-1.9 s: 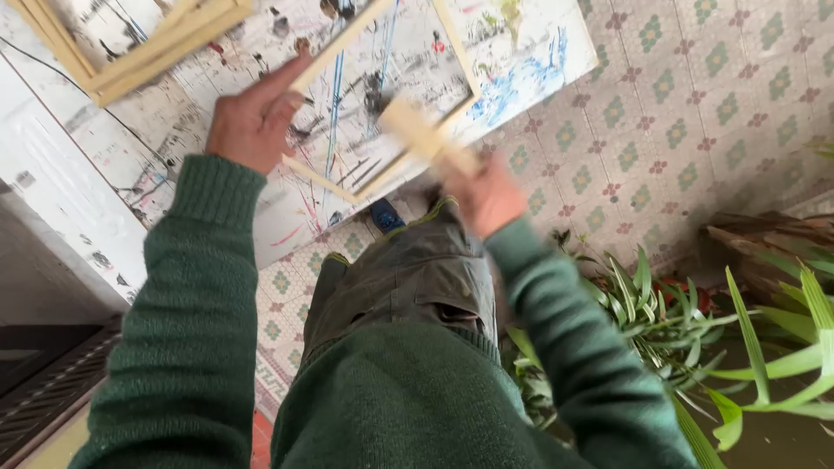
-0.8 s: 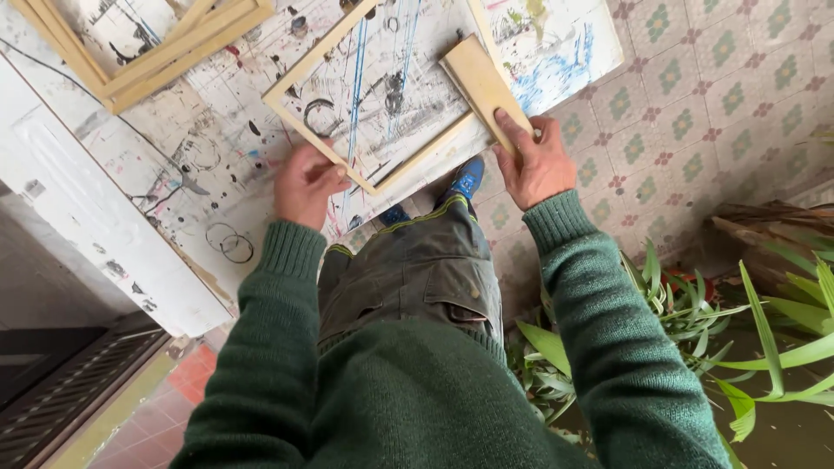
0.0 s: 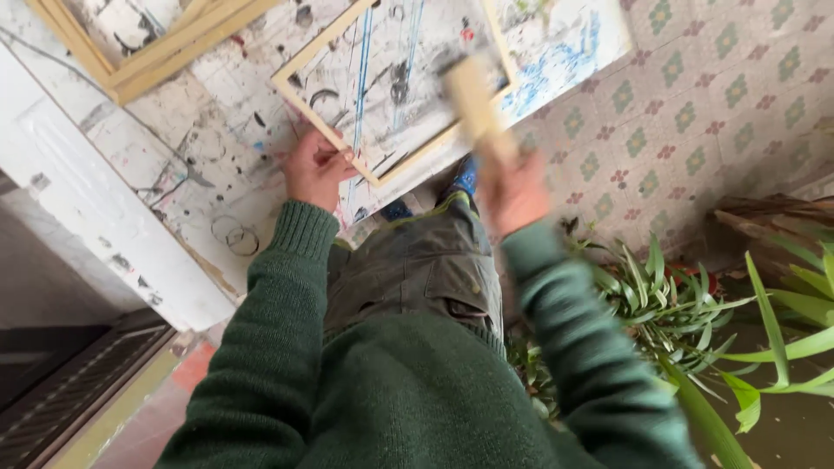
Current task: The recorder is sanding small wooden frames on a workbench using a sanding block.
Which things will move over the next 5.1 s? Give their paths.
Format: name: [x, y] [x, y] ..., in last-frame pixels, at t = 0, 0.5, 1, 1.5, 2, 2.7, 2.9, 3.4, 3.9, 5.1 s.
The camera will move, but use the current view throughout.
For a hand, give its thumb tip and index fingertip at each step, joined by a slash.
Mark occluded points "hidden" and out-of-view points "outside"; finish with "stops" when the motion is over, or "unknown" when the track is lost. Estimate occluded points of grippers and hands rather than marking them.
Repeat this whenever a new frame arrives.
thin rectangular wooden frame: [394, 72] [392, 73] [400, 74] [401, 73] [394, 76] [432, 94] [448, 89] [450, 166] [467, 211] [470, 181]
wooden sanding block: [478, 108] [417, 181] [425, 178] [477, 141] [459, 216] [554, 258] [539, 250] [477, 150] [468, 145] [431, 145]
left hand: [349, 156]/[345, 143] [347, 154]/[341, 138] [350, 153]/[344, 137] [350, 149]/[345, 133] [357, 152]/[346, 138] [354, 61]/[352, 45] [362, 129]/[357, 113] [381, 212]/[376, 206] [414, 257]/[408, 228] [396, 223]/[392, 218]
right hand: [486, 176]/[492, 146] [441, 229]/[432, 198] [447, 231]/[432, 198] [491, 192]/[487, 159] [464, 265]/[473, 232] [548, 301]/[564, 271] [538, 294]/[551, 264] [484, 198]/[492, 166] [477, 194]/[483, 159] [450, 194]/[453, 163]

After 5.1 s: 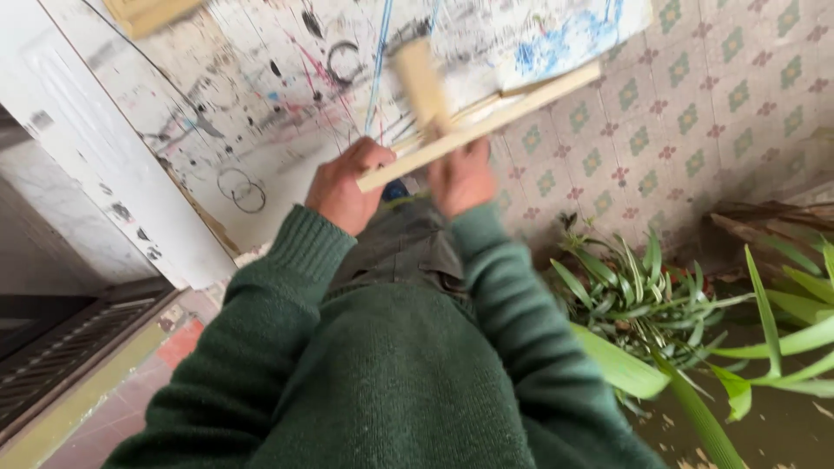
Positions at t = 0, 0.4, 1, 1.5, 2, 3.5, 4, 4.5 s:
thin rectangular wooden frame: [467, 125] [463, 125] [459, 120] [457, 117] [461, 121] [462, 110] [464, 108] [476, 119]
wooden sanding block: [427, 95] [441, 99] [423, 161] [467, 146] [483, 106] [421, 107] [405, 142] [418, 153]
right hand: [445, 151]/[449, 115] [444, 159]/[454, 123] [443, 211]/[440, 178] [478, 187]/[487, 162] [478, 166]/[488, 130] [434, 169]/[438, 134] [427, 189]/[427, 156] [438, 202]/[433, 171]

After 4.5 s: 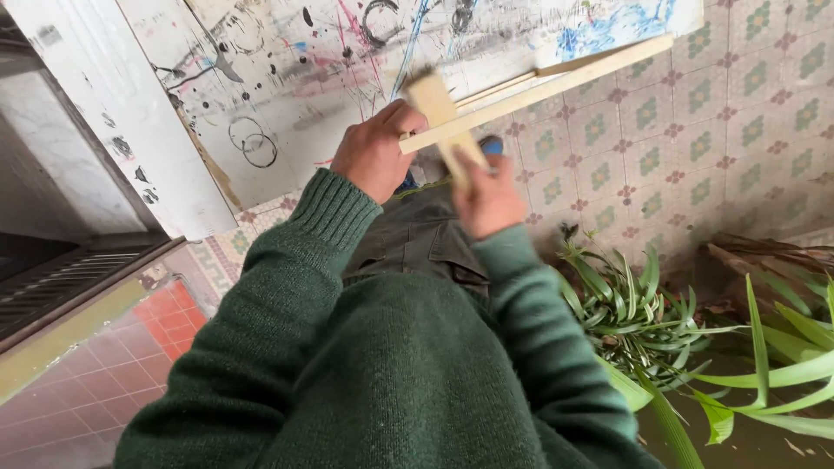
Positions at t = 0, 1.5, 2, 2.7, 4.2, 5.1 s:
thin rectangular wooden frame: [521, 95] [513, 86] [412, 16] [402, 15] [418, 4] outside
wooden sanding block: [447, 130] [430, 135] [427, 116] [479, 73] [496, 79] [523, 79]
left hand: [415, 139]/[413, 127] [417, 133]/[406, 123] [373, 59]/[347, 28] [355, 46]/[340, 26] [368, 41]/[355, 20] [382, 43]/[370, 24]
right hand: [458, 183]/[459, 150] [428, 192]/[436, 157] [442, 167]/[446, 134] [469, 143]/[485, 106] [498, 146]/[498, 103] [546, 131]/[542, 93]

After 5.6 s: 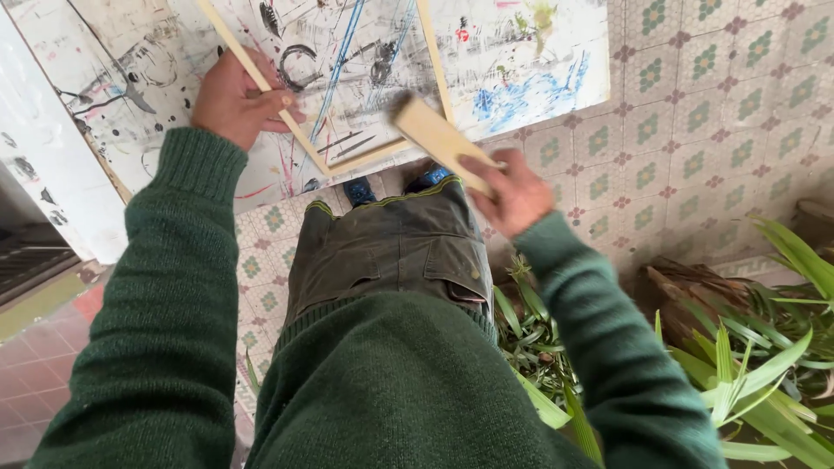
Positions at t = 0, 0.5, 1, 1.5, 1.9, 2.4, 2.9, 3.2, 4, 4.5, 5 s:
thin rectangular wooden frame: [339, 55] [335, 55] [354, 91] [361, 121] [359, 127] [364, 138] [370, 155] [365, 137] [348, 137] [398, 119] [327, 117]
wooden sanding block: [446, 143] [431, 147] [415, 142] [420, 150] [358, 175] [366, 164] [411, 134] [331, 171] [494, 261] [505, 236] [385, 236]
left hand: [280, 95]/[267, 75] [280, 96]/[268, 74] [296, 140]/[280, 137] [294, 164]/[283, 152] [285, 166]/[271, 156] [279, 174]/[271, 167] [291, 187]/[278, 171] [285, 176]/[274, 164] [327, 120]/[321, 102] [321, 130]/[312, 127] [233, 172]/[238, 160]
right hand: [472, 189]/[468, 158] [455, 200]/[454, 172] [426, 199]/[428, 173] [419, 195]/[432, 167] [368, 227]/[369, 192] [379, 215]/[381, 179] [407, 193]/[416, 157] [341, 227]/[343, 194] [482, 304]/[503, 279] [497, 284]/[511, 254] [383, 285]/[395, 253]

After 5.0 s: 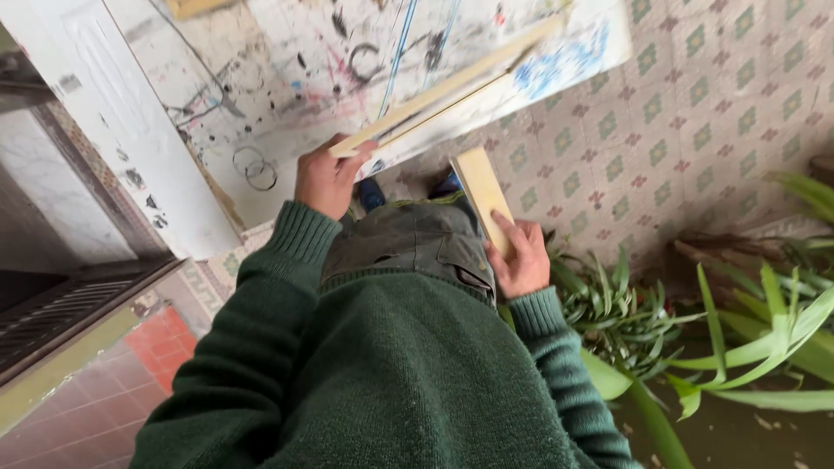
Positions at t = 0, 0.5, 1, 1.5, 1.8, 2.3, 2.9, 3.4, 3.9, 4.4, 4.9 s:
thin rectangular wooden frame: [446, 96] [465, 120] [477, 112] [465, 113] [461, 115] [469, 112] [464, 110] [469, 125] [471, 127] [471, 126] [465, 116]
wooden sanding block: [486, 202] [471, 118] [471, 96] [425, 101] [463, 116] [440, 98] [399, 147] [431, 146] [471, 130] [463, 121] [458, 108]
left hand: [365, 154]/[369, 143] [375, 160]/[369, 151] [374, 167]/[373, 163] [377, 163]/[376, 161] [378, 164]/[371, 160] [378, 165]/[369, 161] [374, 161]/[371, 151] [373, 161]/[368, 160] [367, 164]/[370, 158] [372, 164]/[368, 162] [376, 163]/[369, 157]
right hand: [488, 247]/[499, 215] [465, 166]/[478, 134] [462, 160]/[477, 137] [427, 161]/[437, 133] [454, 170]/[465, 140] [439, 158]/[447, 126] [415, 195]/[416, 166] [440, 190]/[445, 161] [467, 175]/[478, 150] [454, 174]/[465, 145] [450, 162]/[461, 134]

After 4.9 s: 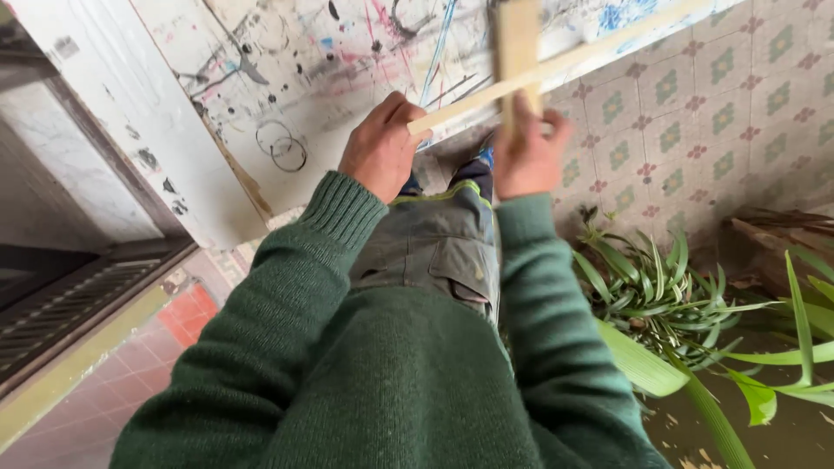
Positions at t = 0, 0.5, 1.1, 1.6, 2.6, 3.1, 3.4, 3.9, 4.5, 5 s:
thin rectangular wooden frame: [541, 72] [550, 76] [548, 73] [546, 71] [533, 61] [530, 61] [529, 59] [519, 66] [507, 58] [494, 62]
wooden sanding block: [519, 63] [507, 45] [433, 106] [439, 113] [483, 118] [504, 113] [464, 56] [461, 73] [527, 68] [550, 26]
left hand: [424, 132]/[417, 124] [412, 140]/[419, 128] [422, 126]/[419, 119] [426, 122]/[427, 113] [417, 116]/[413, 112] [414, 113]/[414, 113] [415, 109]/[413, 107] [415, 111]/[416, 100] [412, 104]/[418, 96] [401, 148]/[381, 145]
right hand: [504, 129]/[521, 95] [497, 120]/[516, 83] [440, 170]/[449, 133] [443, 169]/[449, 136] [499, 174]/[498, 134] [515, 173]/[518, 132] [479, 120]/[489, 76] [485, 132]/[493, 91] [534, 134]/[544, 87] [545, 94]/[561, 47]

